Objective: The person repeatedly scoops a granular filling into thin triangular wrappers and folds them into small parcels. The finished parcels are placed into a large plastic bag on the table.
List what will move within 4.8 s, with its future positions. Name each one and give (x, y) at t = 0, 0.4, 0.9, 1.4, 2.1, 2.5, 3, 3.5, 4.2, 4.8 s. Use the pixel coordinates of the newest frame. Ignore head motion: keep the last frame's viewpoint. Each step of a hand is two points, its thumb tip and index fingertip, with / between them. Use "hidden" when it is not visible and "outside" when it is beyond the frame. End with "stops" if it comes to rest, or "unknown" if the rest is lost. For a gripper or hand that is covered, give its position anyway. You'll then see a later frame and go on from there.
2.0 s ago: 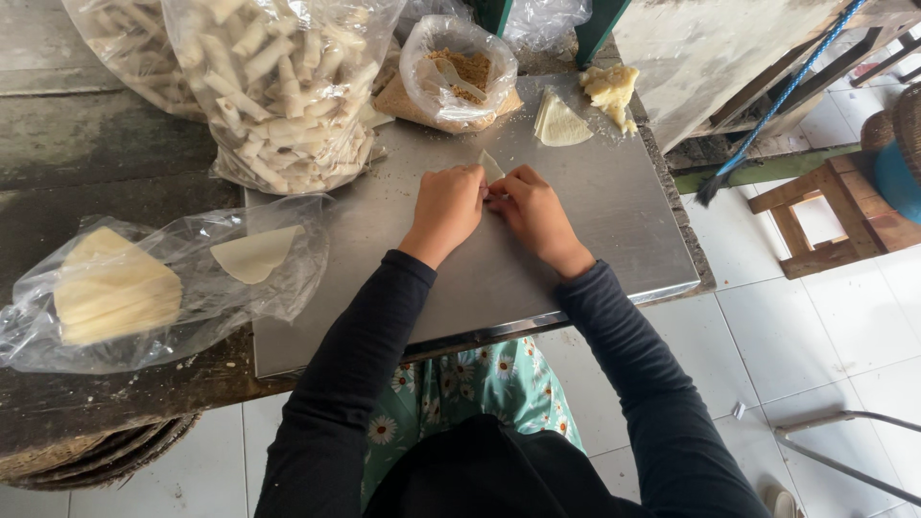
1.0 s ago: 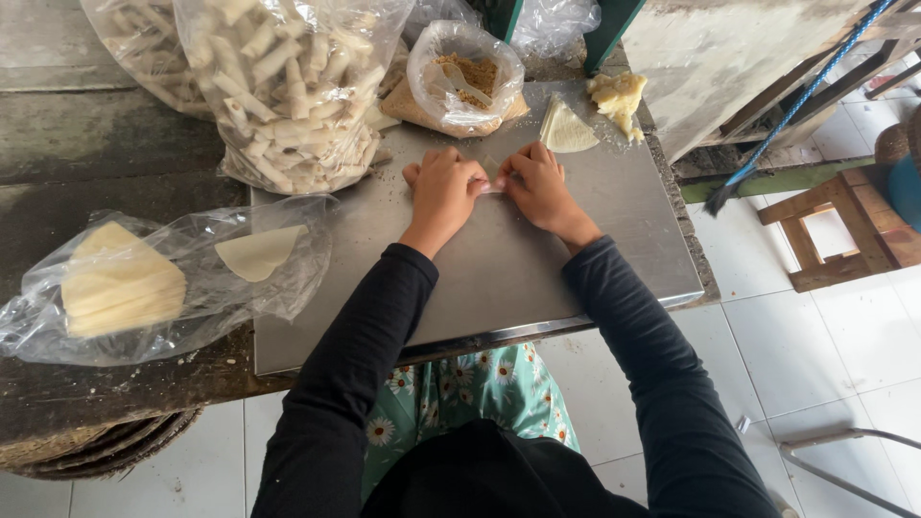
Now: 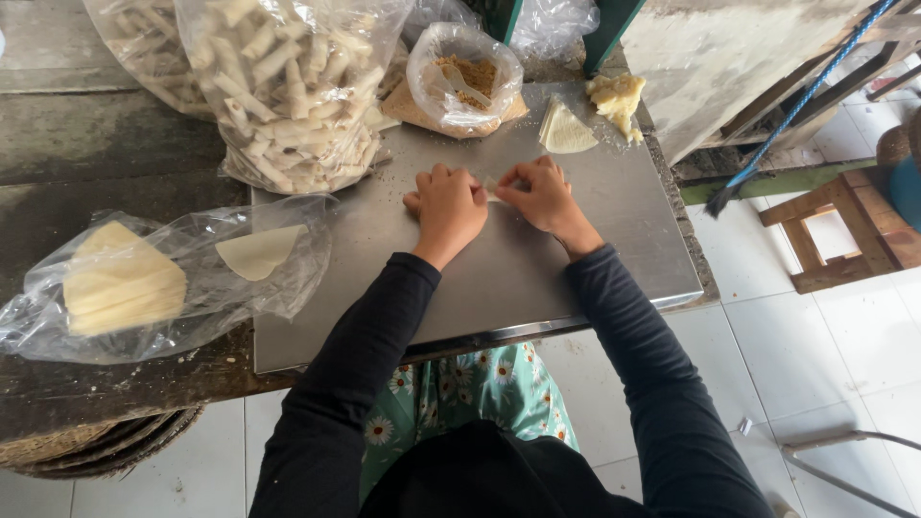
small plastic spoon: (462, 88) (462, 88) (462, 88) (462, 88) (459, 86) (462, 56) (478, 75) (527, 119) (516, 198) (462, 76)
thin triangular wrapper: (492, 194) (482, 175) (510, 127) hidden hidden hidden hidden hidden hidden hidden
thin triangular wrapper: hidden hidden hidden (559, 132) (501, 187) (499, 187) (496, 190) stops
left hand: (480, 195)/(473, 190) (473, 143)/(458, 141) (509, 133)/(488, 130) unknown
right hand: (496, 194)/(501, 185) (488, 146)/(502, 139) (541, 153)/(556, 137) (563, 116)/(565, 116) (480, 109)/(495, 100) (485, 40)/(487, 37) (510, 54)/(504, 56) (566, 110)/(556, 110) (563, 217)/(545, 203) (512, 88)/(512, 71)

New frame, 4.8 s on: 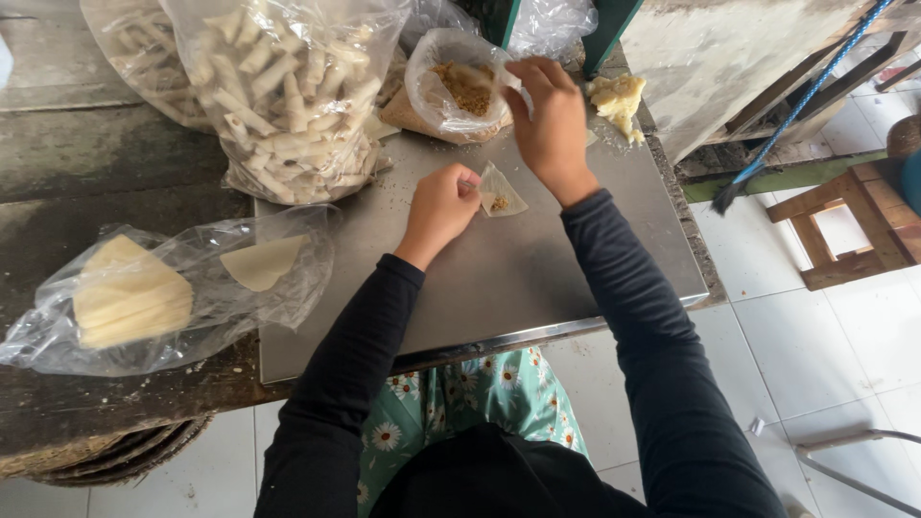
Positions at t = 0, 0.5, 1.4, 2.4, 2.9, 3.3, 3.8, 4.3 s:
left hand: (475, 192)/(476, 184) (491, 195)/(488, 197) (489, 207)/(486, 199) (485, 188)/(480, 186) (484, 183)/(478, 183) (488, 189)/(481, 186) (486, 184)/(482, 183) (474, 174)/(465, 162)
right hand: (518, 90)/(518, 73) (522, 200)/(535, 190) (499, 206)/(496, 193) (492, 191)/(497, 185) (492, 186)/(499, 183) (493, 192)/(500, 181) (494, 186)/(499, 177) (492, 175)/(500, 164)

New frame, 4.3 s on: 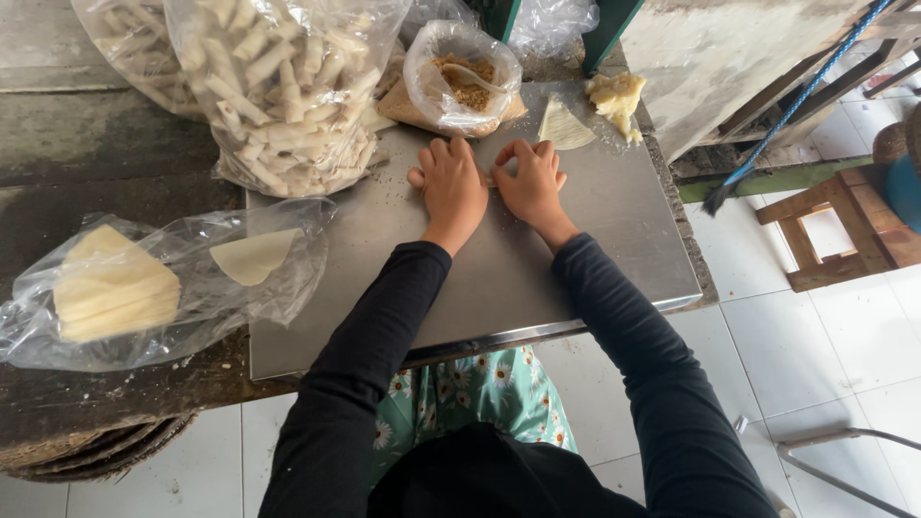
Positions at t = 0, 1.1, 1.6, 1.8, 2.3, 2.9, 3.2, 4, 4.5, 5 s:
small plastic spoon: (466, 75) (466, 75) (466, 75) (466, 75) (466, 75) (469, 56) (472, 63) (513, 150) (504, 189) (518, 193)
thin triangular wrapper: (489, 180) (499, 132) hidden hidden hidden hidden hidden hidden hidden hidden
thin triangular wrapper: hidden hidden (577, 120) (553, 125) (501, 178) (501, 186) (490, 181) stops
left hand: (474, 171)/(465, 157) (495, 132)/(480, 127) (423, 24)/(432, 13) (512, 130)/(508, 117) (496, 195)/(471, 180) (482, 196)/(473, 174) (470, 183)/(462, 169) (455, 189)/(452, 174) stops
right hand: (492, 172)/(500, 161) (551, 126)/(558, 123) (595, 101)/(602, 93) (555, 112)/(556, 102) (496, 142)/(503, 133) (481, 47)/(483, 37) (493, 48)/(491, 45) (553, 141)/(542, 139) (535, 200)/(526, 188) (563, 216)/(549, 201)

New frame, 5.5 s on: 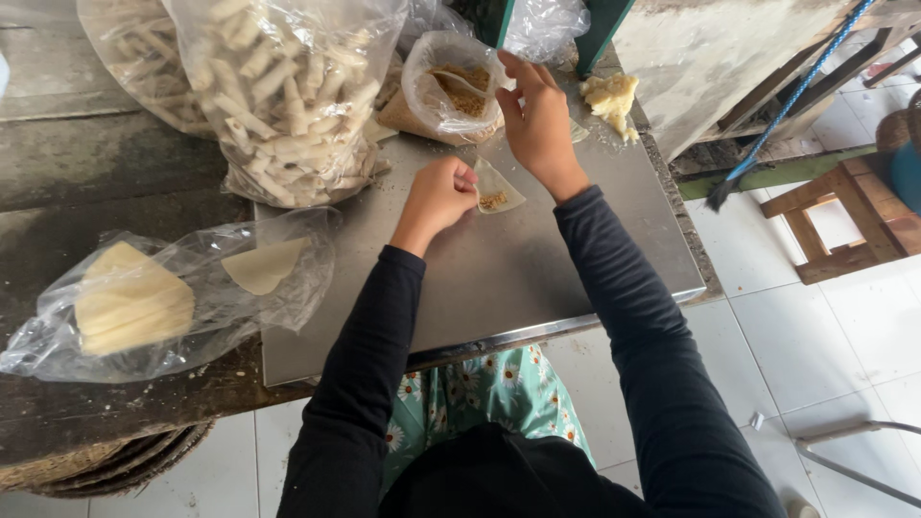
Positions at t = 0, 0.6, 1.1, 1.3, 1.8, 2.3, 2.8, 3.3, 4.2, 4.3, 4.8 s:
left hand: (474, 195)/(470, 182) (488, 197)/(479, 194) (487, 198)/(477, 194) (488, 198)/(479, 193) (487, 207)/(479, 195) (487, 194)/(477, 192) (484, 196)/(479, 197) (483, 188)/(476, 189) stops
right hand: (506, 96)/(506, 65) (514, 196)/(529, 189) (518, 190)/(525, 186) (506, 190)/(513, 182) (499, 206)/(490, 194) (492, 194)/(489, 187) (492, 196)/(495, 186) (489, 186)/(502, 180) (491, 178)/(492, 172) stops

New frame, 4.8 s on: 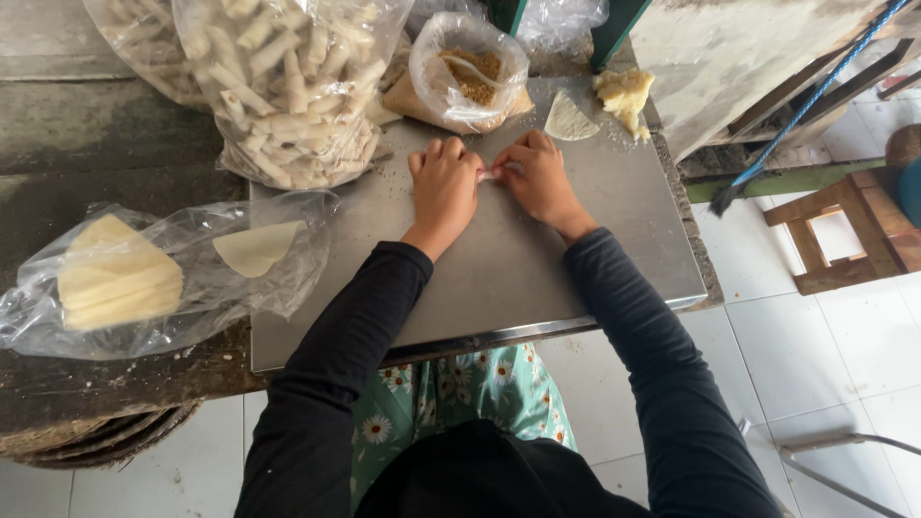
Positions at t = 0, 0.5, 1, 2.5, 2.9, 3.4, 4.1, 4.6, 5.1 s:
small plastic spoon: (471, 69) (471, 69) (471, 69) (471, 69) (471, 69) (471, 69) (450, 60) (479, 61) (500, 57)
thin triangular wrapper: (568, 119) (568, 119) (568, 119) (580, 125) (605, 107) (499, 187) (484, 184) (479, 191) (485, 192)
left hand: (483, 174)/(478, 177) (478, 170)/(474, 161) (482, 170)/(475, 164) outside (513, 168)/(508, 154) (489, 192)/(473, 177) (474, 193)/(465, 192) stops
right hand: (495, 175)/(496, 168) (515, 192)/(492, 178) (545, 137)/(540, 113) (556, 134)/(564, 122) (608, 93)/(611, 97) (500, 170)/(495, 170) (466, 57)/(468, 49) (497, 42)/(491, 40) (545, 40)/(530, 40)

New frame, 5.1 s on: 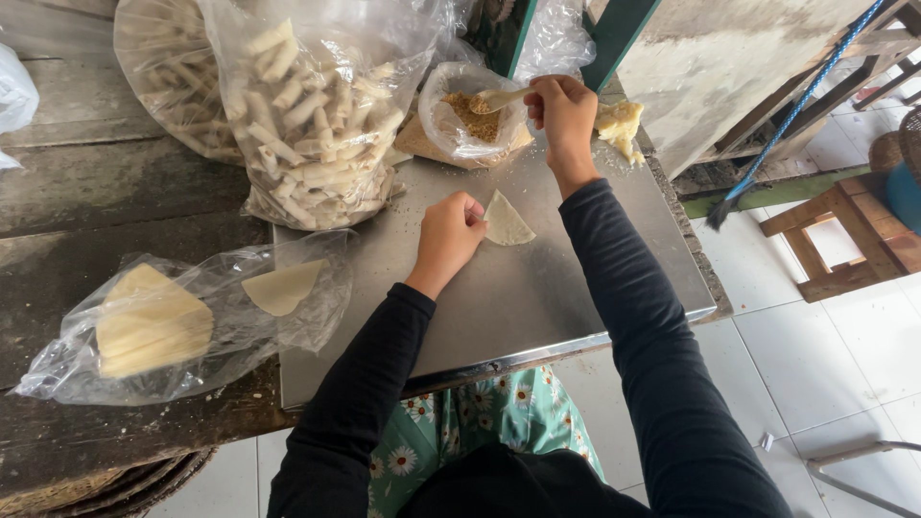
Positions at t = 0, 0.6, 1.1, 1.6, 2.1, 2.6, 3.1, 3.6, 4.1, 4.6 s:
small plastic spoon: (504, 96) (521, 214) (530, 232) (466, 105) stops
left hand: (484, 224)/(478, 214) (479, 227)/(477, 213) (482, 224)/(478, 210) (489, 221)/(487, 211) (499, 219)/(492, 211) (499, 221)/(494, 215) (501, 230)/(494, 227) (497, 221)/(492, 219) stops
right hand: (544, 79)/(531, 81) (560, 208)/(550, 202) (564, 251)/(555, 241) (507, 127)/(513, 97) (526, 234)/(539, 227) (515, 223)/(519, 215) (506, 238)/(506, 223) (509, 232)/(508, 221) (512, 221)/(514, 215) (507, 221)/(513, 214)

